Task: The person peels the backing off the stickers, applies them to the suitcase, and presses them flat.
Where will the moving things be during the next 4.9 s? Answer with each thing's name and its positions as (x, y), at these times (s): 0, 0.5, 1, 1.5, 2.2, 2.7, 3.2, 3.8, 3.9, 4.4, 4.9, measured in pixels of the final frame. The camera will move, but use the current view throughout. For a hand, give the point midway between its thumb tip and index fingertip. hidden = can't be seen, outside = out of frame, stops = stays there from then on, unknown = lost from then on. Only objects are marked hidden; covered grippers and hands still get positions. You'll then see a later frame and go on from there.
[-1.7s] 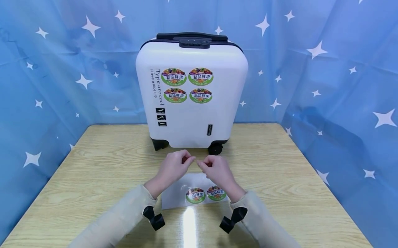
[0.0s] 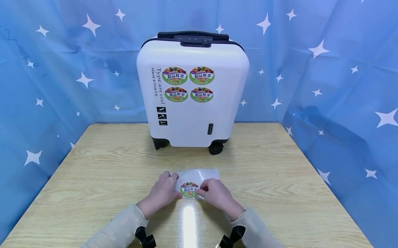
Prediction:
white sticker backing sheet: (190, 185) (197, 174) (201, 173) (203, 171) (201, 169) (200, 168) (197, 168) (193, 175) (192, 176) (190, 181) (188, 183)
oval fruit sticker: (190, 190) (195, 181) (197, 176) (198, 174) (198, 174) (197, 173) (196, 173) (199, 177) (199, 177) (206, 175) (206, 168)
oval fruit sticker: hidden hidden hidden hidden hidden (207, 171) (208, 170) (207, 180) stops
left hand: (185, 188) (190, 176) (196, 176) (199, 175) (199, 176) (198, 177) (195, 178) (188, 179) (187, 179) (183, 184) (180, 183)
right hand: (202, 194) (199, 185) (199, 178) (198, 175) (198, 176) (196, 177) (197, 178) (207, 177) (209, 177) (218, 173) (217, 169)

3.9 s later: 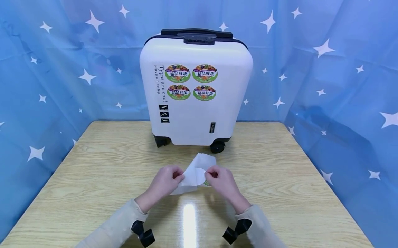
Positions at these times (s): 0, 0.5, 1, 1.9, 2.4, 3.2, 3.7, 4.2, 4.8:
white sticker backing sheet: (194, 175) (191, 179) (190, 182) (184, 188) stops
oval fruit sticker: (201, 176) (207, 174) (207, 167) (196, 164) (194, 167) (195, 165) (190, 168) (191, 169) (191, 164)
oval fruit sticker: (209, 180) (209, 181) (206, 180) (195, 185) stops
left hand: (188, 178) (184, 182) (182, 181) (197, 163) (196, 161) (194, 163) (190, 165) (190, 165) (187, 164)
right hand: (210, 176) (219, 172) (218, 168) (206, 167) (202, 170) (200, 171) (205, 169) stops

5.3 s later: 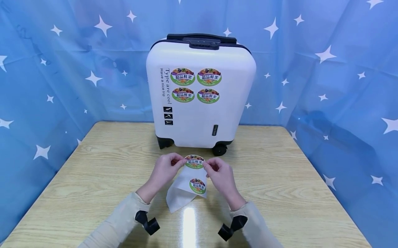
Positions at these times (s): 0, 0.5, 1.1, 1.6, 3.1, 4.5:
oval fruit sticker: (195, 162) (193, 153) (191, 138) (189, 128) (185, 113) (183, 111)
left hand: (190, 162) (189, 152) (186, 138) (183, 128) (180, 113) (178, 111)
right hand: (209, 164) (207, 155) (205, 141) (202, 130) (198, 114) (198, 114)

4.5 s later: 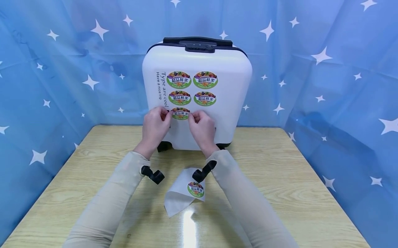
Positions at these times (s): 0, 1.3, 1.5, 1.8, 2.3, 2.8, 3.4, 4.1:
left hand: (175, 114) (180, 115) (178, 115) (177, 118) (178, 122) (182, 126) (177, 123) (184, 124)
right hand: (195, 116) (192, 117) (193, 117) (194, 120) (192, 122) (189, 125) (194, 123) (186, 118)

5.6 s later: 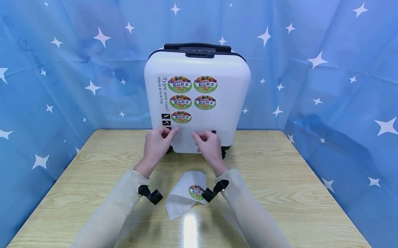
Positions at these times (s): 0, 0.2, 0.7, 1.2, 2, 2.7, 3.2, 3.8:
white sticker backing sheet: (186, 195) (186, 195) (186, 195) (186, 195) (186, 195) (188, 192) (187, 193) (196, 188)
left hand: (180, 134) (183, 137) (188, 152) (192, 168) (188, 190) (190, 182) (192, 180) (198, 182)
right hand: (198, 136) (199, 138) (202, 151) (202, 165) (204, 188) (204, 188) (201, 188) (200, 185)

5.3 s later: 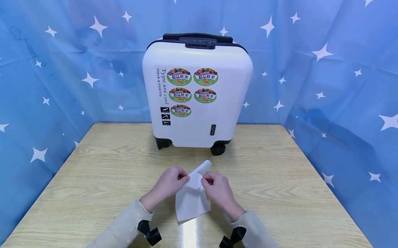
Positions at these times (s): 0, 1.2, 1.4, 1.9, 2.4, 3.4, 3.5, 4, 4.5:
white sticker backing sheet: (193, 192) (186, 186) (184, 185) (179, 183) (175, 186) stops
oval fruit sticker: (197, 181) (204, 177) (204, 175) (205, 169) (202, 166) (198, 171) (197, 170) (199, 166) (196, 174)
left hand: (193, 179) (181, 178) (179, 177) (182, 169) (196, 164) (199, 165) (198, 165) (197, 165) (196, 168)
right hand: (207, 181) (216, 178) (217, 177) (215, 173) (211, 172) (204, 177) (204, 177) (203, 176) (212, 171)

